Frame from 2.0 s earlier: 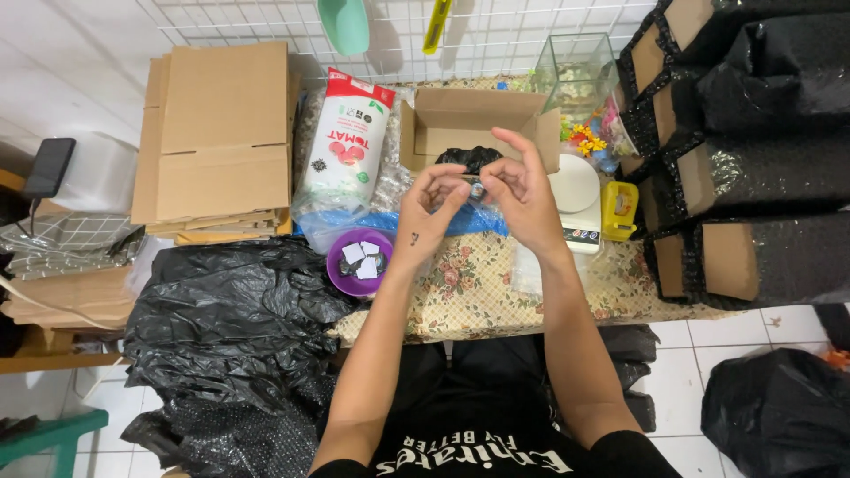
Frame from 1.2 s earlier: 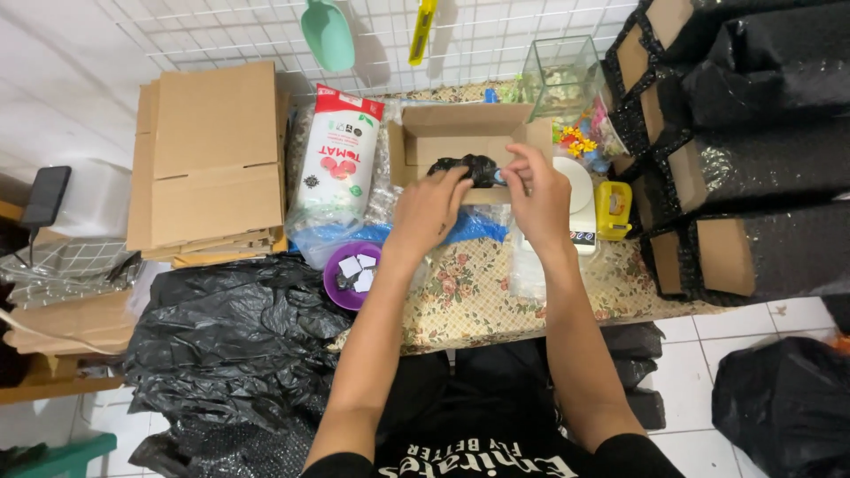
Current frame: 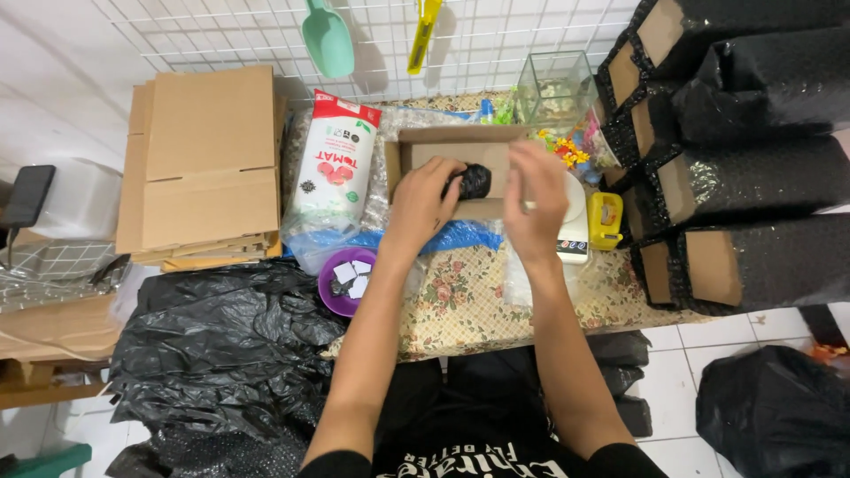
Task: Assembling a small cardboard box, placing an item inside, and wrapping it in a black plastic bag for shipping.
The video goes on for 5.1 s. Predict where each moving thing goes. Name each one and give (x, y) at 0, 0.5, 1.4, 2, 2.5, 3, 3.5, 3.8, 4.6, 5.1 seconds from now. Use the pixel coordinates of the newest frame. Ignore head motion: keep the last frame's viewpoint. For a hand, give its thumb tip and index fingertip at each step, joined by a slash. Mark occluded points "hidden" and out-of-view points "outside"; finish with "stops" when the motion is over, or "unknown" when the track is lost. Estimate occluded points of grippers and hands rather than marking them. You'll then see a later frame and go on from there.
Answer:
left hand: (458, 180)/(465, 172) (452, 203)/(438, 191) (429, 189)/(418, 155) (473, 196)/(460, 169) (467, 205)/(456, 176) (469, 197)/(463, 173) (481, 204)/(493, 187) (563, 226)/(576, 217) (618, 218)/(623, 207) (629, 210)/(639, 197)
right hand: (513, 168)/(506, 151) (484, 192)/(531, 148) (482, 178)/(498, 159) (486, 179)/(492, 174) (481, 177)/(486, 164) (473, 180)/(473, 162) (561, 197)/(565, 182) (623, 224)/(624, 219) (613, 230)/(616, 231) (622, 227)/(625, 232)

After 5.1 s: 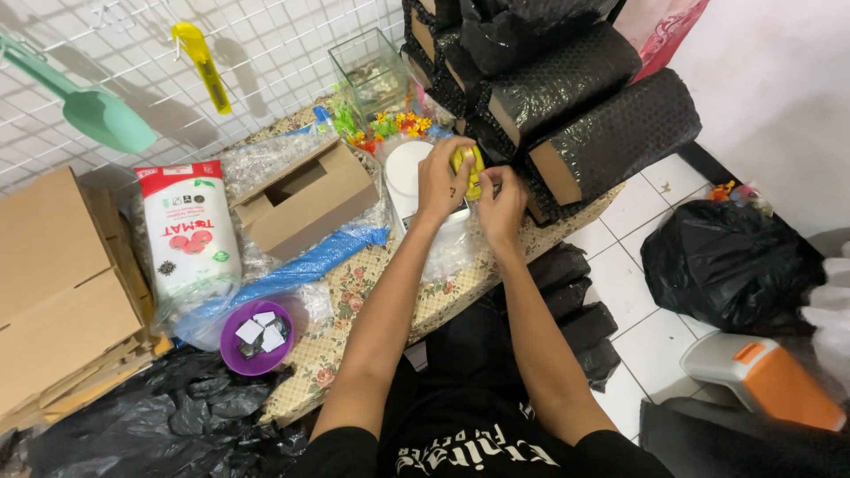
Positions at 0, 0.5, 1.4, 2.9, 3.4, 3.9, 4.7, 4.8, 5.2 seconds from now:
strip of clear tape: hidden hidden (485, 191) (377, 210) (307, 226) (342, 150) (308, 164) (305, 167) (287, 182)
left hand: (473, 156)/(475, 141) (475, 168)/(475, 157) (476, 165)/(477, 158) (371, 213)/(343, 181) (293, 233)/(256, 212) (288, 196)/(273, 175) (289, 213)/(286, 203) (288, 206)/(286, 200) (289, 203)/(284, 194)
right hand: (481, 173)/(485, 175) (480, 182)/(491, 181) (482, 192)/(493, 183) (395, 203)/(393, 185) (313, 221)/(313, 218) (333, 173)/(346, 135) (304, 165)/(299, 156) (302, 168)/(304, 163) (293, 176)/(297, 182)

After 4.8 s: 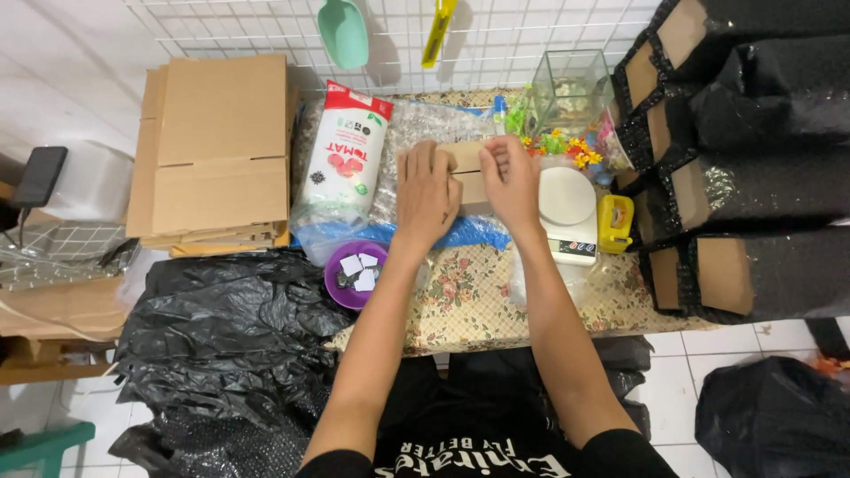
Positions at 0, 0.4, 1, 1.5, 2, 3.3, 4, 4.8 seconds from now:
strip of clear tape: (485, 150) (467, 157) (464, 165) hidden hidden hidden hidden hidden
left hand: (448, 177)/(448, 170) (446, 174)/(449, 165) (456, 164)/(450, 171) (480, 199)/(453, 164) (478, 216)/(442, 190) (474, 219)/(443, 193) (475, 218)/(442, 191) (456, 241)/(457, 235)
right hand: (482, 149)/(485, 146) (476, 155)/(474, 161) (470, 163)/(471, 145) (491, 153)/(488, 157) (464, 174)/(464, 178) (462, 179)/(473, 153) (475, 176)/(476, 162) (482, 219)/(475, 212)

